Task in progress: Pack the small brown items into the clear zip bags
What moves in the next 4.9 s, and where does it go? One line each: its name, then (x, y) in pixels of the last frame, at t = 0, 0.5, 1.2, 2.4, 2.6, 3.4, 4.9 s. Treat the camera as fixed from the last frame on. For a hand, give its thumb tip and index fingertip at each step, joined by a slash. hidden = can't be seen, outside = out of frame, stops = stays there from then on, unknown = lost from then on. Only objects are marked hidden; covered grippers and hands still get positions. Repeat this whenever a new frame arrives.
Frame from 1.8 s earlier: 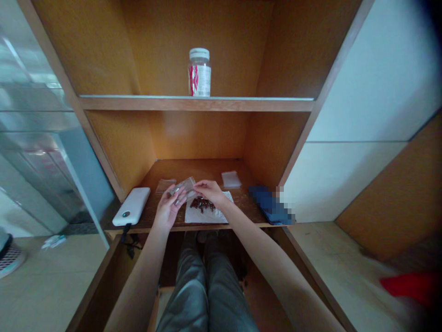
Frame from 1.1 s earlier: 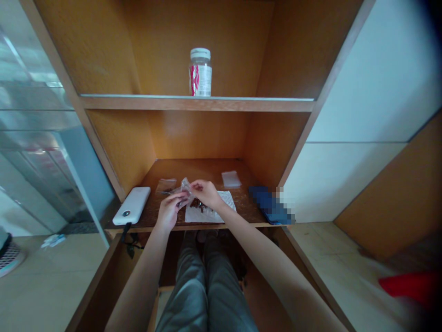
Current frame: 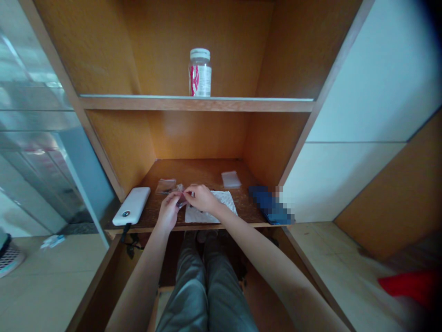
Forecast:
clear zip bag: (180, 195) (180, 194) (179, 194) (186, 188) (189, 187) (184, 193) (181, 194)
left hand: (181, 195)/(181, 195) (182, 194)/(183, 196) (183, 196)/(182, 197) (178, 194)/(175, 186) (180, 196)/(175, 185) (189, 204)/(189, 190) (186, 198)/(183, 189)
right hand: (187, 194)/(184, 199) (185, 195)/(185, 199) (186, 195)/(184, 197) (194, 185)/(192, 183) (195, 186)/(192, 186) (188, 195)/(185, 199) (219, 184)/(211, 180)

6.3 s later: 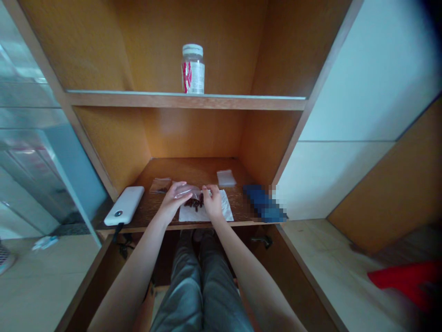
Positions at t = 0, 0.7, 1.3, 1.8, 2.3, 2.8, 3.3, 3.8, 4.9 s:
clear zip bag: (188, 192) (188, 189) (189, 189) (191, 193) (190, 197) (187, 209) (187, 209) (187, 210) (187, 205)
left hand: (191, 195)/(187, 184) (184, 198)/(186, 191) (183, 199)/(187, 192) (184, 199)/(186, 194) (186, 199)/(185, 193) (187, 200)/(188, 197) (186, 199)/(187, 197) (187, 199)/(187, 197) (180, 195)/(185, 193)
right hand: (206, 186)/(203, 190) (206, 190)/(203, 190) (207, 189)/(204, 188) (204, 189)/(202, 184) (196, 197)/(194, 198) (191, 200)/(191, 205) (191, 198)/(189, 199) (192, 198)/(189, 198) (198, 193)/(194, 195)

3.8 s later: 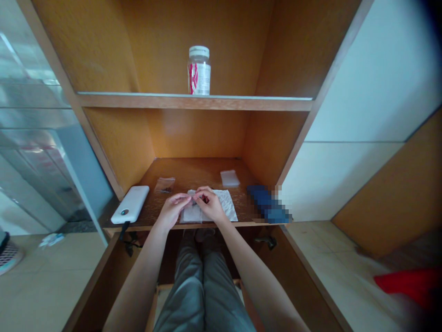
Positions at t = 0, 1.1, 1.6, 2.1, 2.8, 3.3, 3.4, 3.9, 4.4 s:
clear zip bag: (191, 209) (192, 204) (192, 204) (192, 208) (194, 214) (193, 216) (194, 216) (195, 207) (195, 200)
right hand: (196, 197)/(194, 197) (202, 193)/(198, 195) (200, 194)/(197, 195) (198, 196)/(196, 196) (196, 199)/(194, 201) (195, 201)/(193, 202) (195, 200)/(194, 200) (200, 194)/(198, 196) (206, 190)/(206, 187)

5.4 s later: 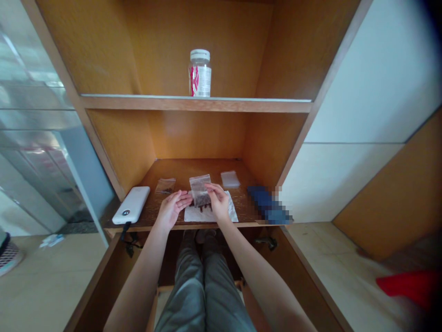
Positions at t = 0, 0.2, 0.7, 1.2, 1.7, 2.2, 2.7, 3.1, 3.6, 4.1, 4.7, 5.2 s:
clear zip bag: (200, 190) (208, 178) (229, 175) (229, 177) (229, 178) hidden hidden hidden hidden hidden hidden hidden
clear zip bag: (165, 185) (165, 185) (165, 185) (165, 185) (165, 185) (165, 185) (165, 185) (165, 185) (165, 185) (167, 184) (177, 180) (181, 192)
left hand: (182, 193)/(186, 193) (182, 194)/(186, 194) (184, 195)/(187, 195) (184, 195)/(187, 195) (184, 196)/(188, 195) (185, 196)/(188, 195) (186, 197)/(188, 196) (186, 197)/(189, 196) (183, 192)/(185, 190) (168, 196)/(174, 185) (165, 180)/(165, 176) (172, 191)/(172, 190)
right hand: (211, 190)/(206, 187) (217, 180)/(214, 177) (232, 175)/(231, 171) unknown

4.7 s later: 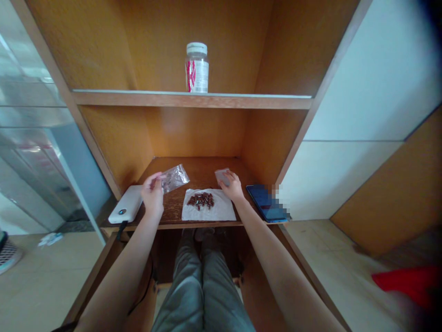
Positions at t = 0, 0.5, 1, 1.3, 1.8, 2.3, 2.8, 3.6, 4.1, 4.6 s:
clear zip bag: (174, 178) (178, 191) (180, 193) (179, 193) (176, 191) stops
left hand: (161, 179)/(161, 174) (169, 189)/(170, 189) (171, 193)/(172, 194) (171, 193)/(172, 194) (176, 194)/(179, 192) (178, 192)/(179, 191) (181, 194)/(181, 192) (177, 194)/(178, 194) (177, 193)/(178, 192) (172, 190)/(173, 189)
right hand: (221, 181)/(222, 174) (225, 178)/(224, 172) (201, 180)/(201, 181) (190, 192)/(190, 196) (184, 193)/(181, 193) (179, 194)/(181, 195) (180, 192)/(182, 194) (182, 192)/(184, 191) (189, 187)/(186, 187) (186, 186)/(184, 188)

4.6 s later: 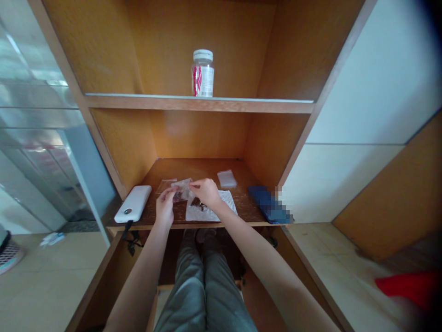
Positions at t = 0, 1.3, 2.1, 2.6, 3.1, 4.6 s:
clear zip bag: (182, 190) (182, 192) (182, 194) (180, 192) (181, 192) (202, 191)
left hand: (176, 191)/(177, 189) (190, 199)/(190, 189) (186, 198)/(182, 185) (184, 196)/(180, 189) (185, 196)/(182, 190) (206, 197)/(201, 186)
right hand: (190, 186)/(188, 189) (186, 189)/(184, 192) (188, 194)/(187, 197) (205, 179)/(203, 181) (219, 178)/(215, 175) (222, 183)/(212, 182)

